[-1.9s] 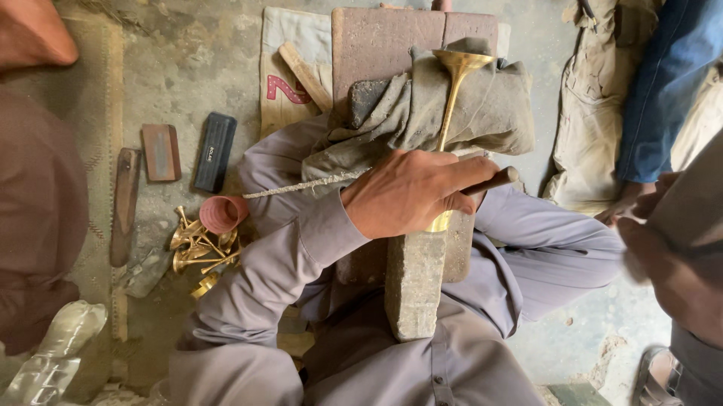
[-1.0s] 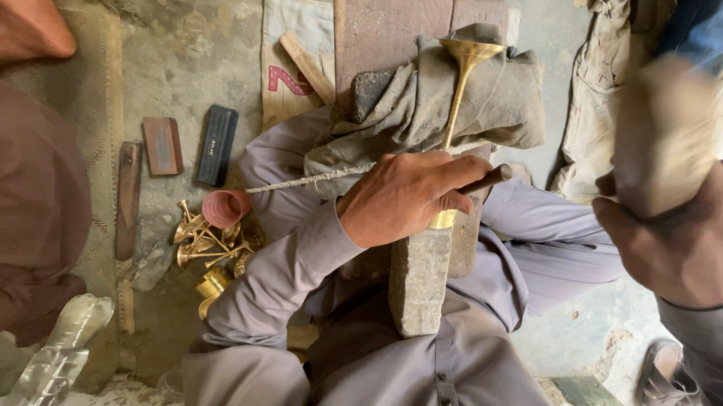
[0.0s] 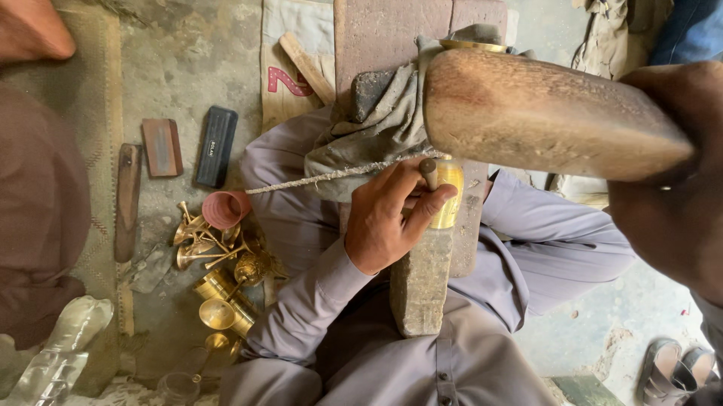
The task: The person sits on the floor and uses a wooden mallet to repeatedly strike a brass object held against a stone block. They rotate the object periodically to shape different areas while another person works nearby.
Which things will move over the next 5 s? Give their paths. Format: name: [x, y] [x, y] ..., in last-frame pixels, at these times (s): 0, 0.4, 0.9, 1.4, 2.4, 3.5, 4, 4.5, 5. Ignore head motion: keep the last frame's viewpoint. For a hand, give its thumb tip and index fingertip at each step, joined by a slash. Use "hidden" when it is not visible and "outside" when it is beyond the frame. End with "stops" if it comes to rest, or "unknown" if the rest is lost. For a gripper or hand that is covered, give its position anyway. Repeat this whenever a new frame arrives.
wooden mallet: [559, 118] [529, 130] [541, 126] [585, 224] hidden [581, 377] [623, 295] [492, 117] [452, 124]
metal chisel: [429, 174] [430, 182] [438, 180] [391, 168] [269, 244] [484, 224] [492, 212] [377, 224] [399, 213]
brass goblet: [447, 180] [447, 180] [447, 180] [447, 180] [447, 180] [464, 161] [478, 150] [470, 172] [460, 156]
knotted rope: [345, 173] [345, 173] [345, 173] [345, 173] [345, 173] [345, 173] [345, 173] [485, 247] [506, 240]
left hand: [451, 194]/[430, 178] [449, 195]/[435, 181] [458, 200]/[438, 185] [415, 178]/[408, 171] [279, 249]/[265, 246] [457, 241]/[466, 224] [474, 228]/[472, 212] [390, 236]/[377, 224] [405, 228]/[393, 209]
right hand: [611, 160]/[608, 97] [606, 138]/[603, 80] [627, 170]/[614, 108] [637, 251]/[649, 210] unknown

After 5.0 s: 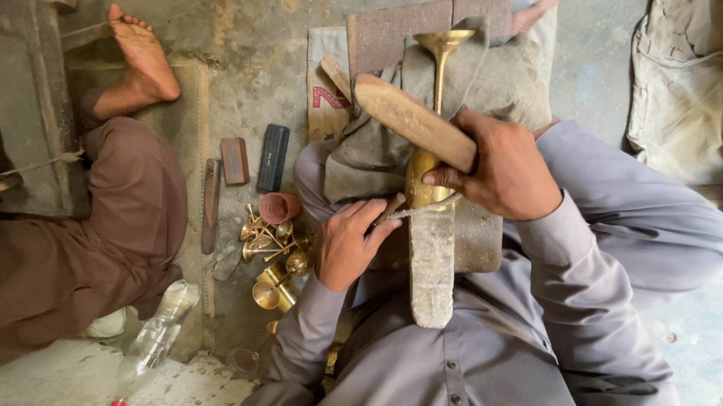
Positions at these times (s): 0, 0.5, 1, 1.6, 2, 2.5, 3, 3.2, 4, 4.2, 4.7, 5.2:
wooden mallet: [420, 124] [540, 161] [654, 253] [617, 102] [543, 165] [535, 164] [538, 153] [534, 161] [532, 184] [543, 184] [643, 165] [604, 163]
metal chisel: [390, 208] [343, 201] [420, 174] [472, 181] hidden hidden hidden hidden hidden hidden [453, 184] [449, 183]
brass goblet: [433, 152] [447, 127] stops
knotted rope: [420, 210] [469, 205] stops
left hand: [395, 221]/[385, 204] [378, 214]/[358, 202] [435, 194]/[429, 156] [479, 203]/[478, 172] [478, 203]/[483, 170] [475, 210]/[482, 173] [473, 211]/[478, 173] [469, 214]/[481, 184] [462, 220]/[470, 188] [457, 211]/[467, 176] [460, 207]/[461, 179] [459, 207]/[457, 178]
right hand: [425, 183]/[455, 136] [507, 204]/[539, 174] [601, 284]/[626, 256] [577, 197]/[603, 144] [602, 181]/[603, 142] [594, 180]/[603, 141] [583, 182]/[594, 137] [590, 176]/[604, 127] [595, 201]/[603, 143] [605, 209]/[605, 153] [621, 202]/[640, 146] [644, 165]/[640, 115]

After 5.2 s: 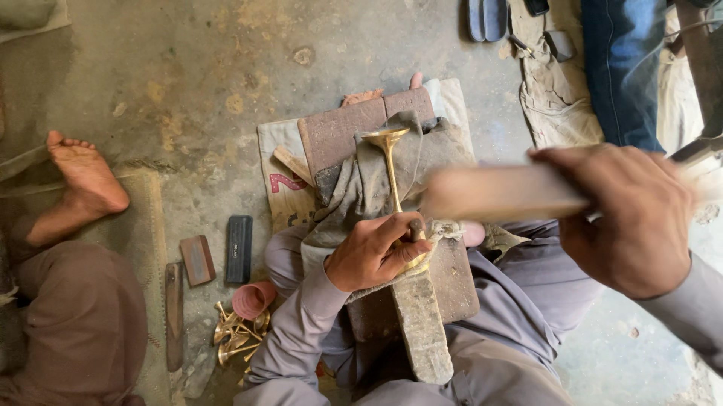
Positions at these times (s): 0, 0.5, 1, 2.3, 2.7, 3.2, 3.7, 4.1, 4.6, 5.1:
wooden mallet: [531, 192] [524, 198] [532, 183] [512, 123] [492, 111] [468, 103] [458, 121] [475, 159] [474, 105] [491, 117]
metal chisel: [416, 231] [416, 231] [415, 226] [407, 217] stops
left hand: [430, 250]/[422, 226] [429, 256]/[418, 214] [427, 247]/[426, 218] [420, 232]/[418, 209] [418, 231]/[416, 207] [420, 225]/[421, 203] [419, 227]/[421, 201] [420, 229]/[425, 199] [419, 229]/[423, 200] [418, 236]/[422, 208]
right hand: [559, 188]/[543, 154] [571, 205]/[557, 163] [559, 217]/[550, 185] [515, 181]/[531, 168] [499, 172]/[510, 136] [502, 160]/[493, 133] [497, 171]/[488, 143] [495, 171]/[486, 149] [489, 172]/[483, 138] [484, 185]/[481, 156]

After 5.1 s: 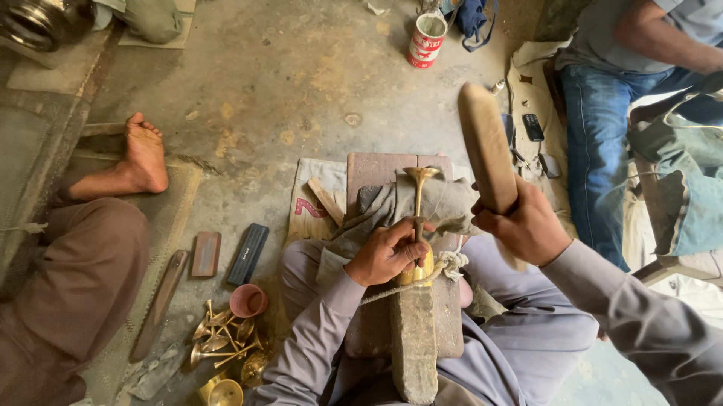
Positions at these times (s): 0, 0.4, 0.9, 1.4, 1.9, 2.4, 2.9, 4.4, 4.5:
wooden mallet: [491, 167] [481, 203] [476, 202] [477, 169] [477, 212] [463, 187] [480, 212] [582, 265] [597, 295]
metal chisel: [418, 235] [418, 236] [417, 239] [419, 241] [420, 246] [419, 242] [419, 248] [324, 266] [303, 289]
left hand: [426, 250]/[431, 233] [426, 251]/[433, 233] [426, 253]/[432, 234] [427, 252]/[434, 232] [426, 255]/[434, 237] [425, 256]/[434, 237] [424, 256]/[431, 232] [331, 269]/[330, 257] [313, 291]/[311, 282]
right hand: [483, 215]/[482, 195] [491, 213]/[486, 196] [491, 214]/[483, 191] [492, 211]/[483, 187] [492, 217]/[481, 196] [484, 211]/[480, 190] [494, 212]/[485, 198] [560, 302]/[585, 296] [564, 329]/[582, 334]

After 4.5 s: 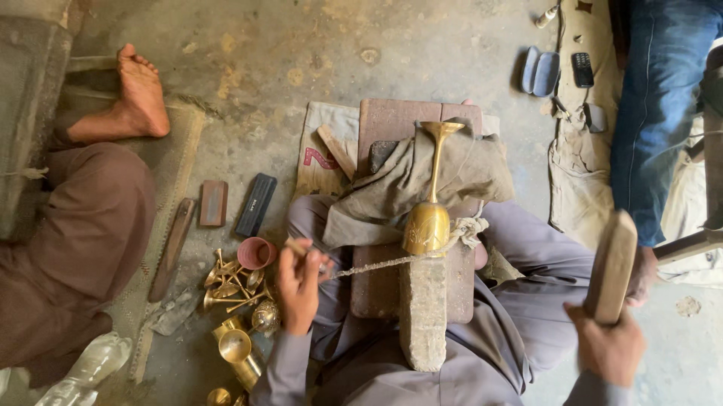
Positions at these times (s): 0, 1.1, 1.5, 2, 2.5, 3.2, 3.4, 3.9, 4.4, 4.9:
wooden mallet: [611, 273] [523, 301] [520, 313] [513, 315] [512, 320] [545, 277] [531, 268] [535, 265] [547, 270] [555, 265]
metal chisel: [303, 251] hidden hidden hidden hidden [397, 229] [442, 228] [460, 237] stops
right hand: [570, 305]/[589, 310] [498, 319]/[507, 314] [498, 330]/[504, 322] [493, 331]/[495, 328] [488, 334]/[490, 334] [517, 305]/[535, 286] [521, 302]/[539, 275] [548, 292]/[553, 268] [537, 303]/[555, 270] [540, 302]/[560, 270]

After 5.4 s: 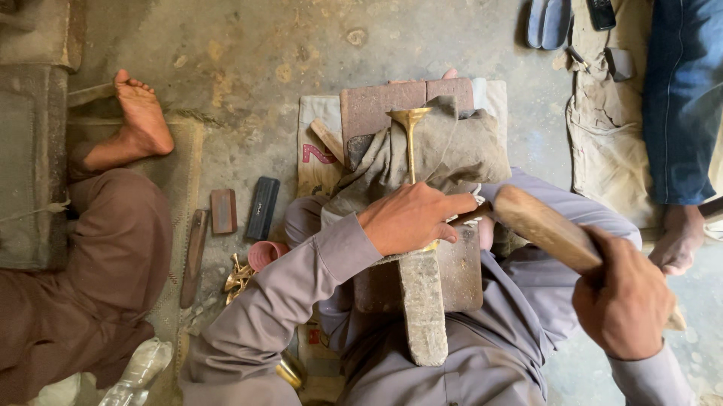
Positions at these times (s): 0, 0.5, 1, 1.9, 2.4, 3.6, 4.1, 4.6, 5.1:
wooden mallet: [563, 239] [630, 202] [564, 224] [583, 216] [576, 221] [577, 213] [636, 175] [580, 156] [492, 146]
metal chisel: [470, 215] [469, 213] [467, 214] [468, 210] [466, 210] [463, 209] [459, 206] [435, 202] [434, 201]
left hand: [458, 241]/[469, 207] [457, 235]/[464, 206] [459, 240]/[466, 208] [460, 238]/[465, 202] [460, 239]/[465, 203] [461, 235]/[462, 202] [458, 229]/[448, 202] [444, 225]/[436, 192] [442, 225]/[427, 201]
right hand: [579, 268]/[590, 231] [583, 261]/[610, 227] [601, 261]/[612, 222] [609, 252]/[615, 210] [607, 247]/[615, 210] [616, 247]/[622, 206] [601, 239]/[625, 207] [573, 200]/[612, 180] [525, 183]/[523, 152]

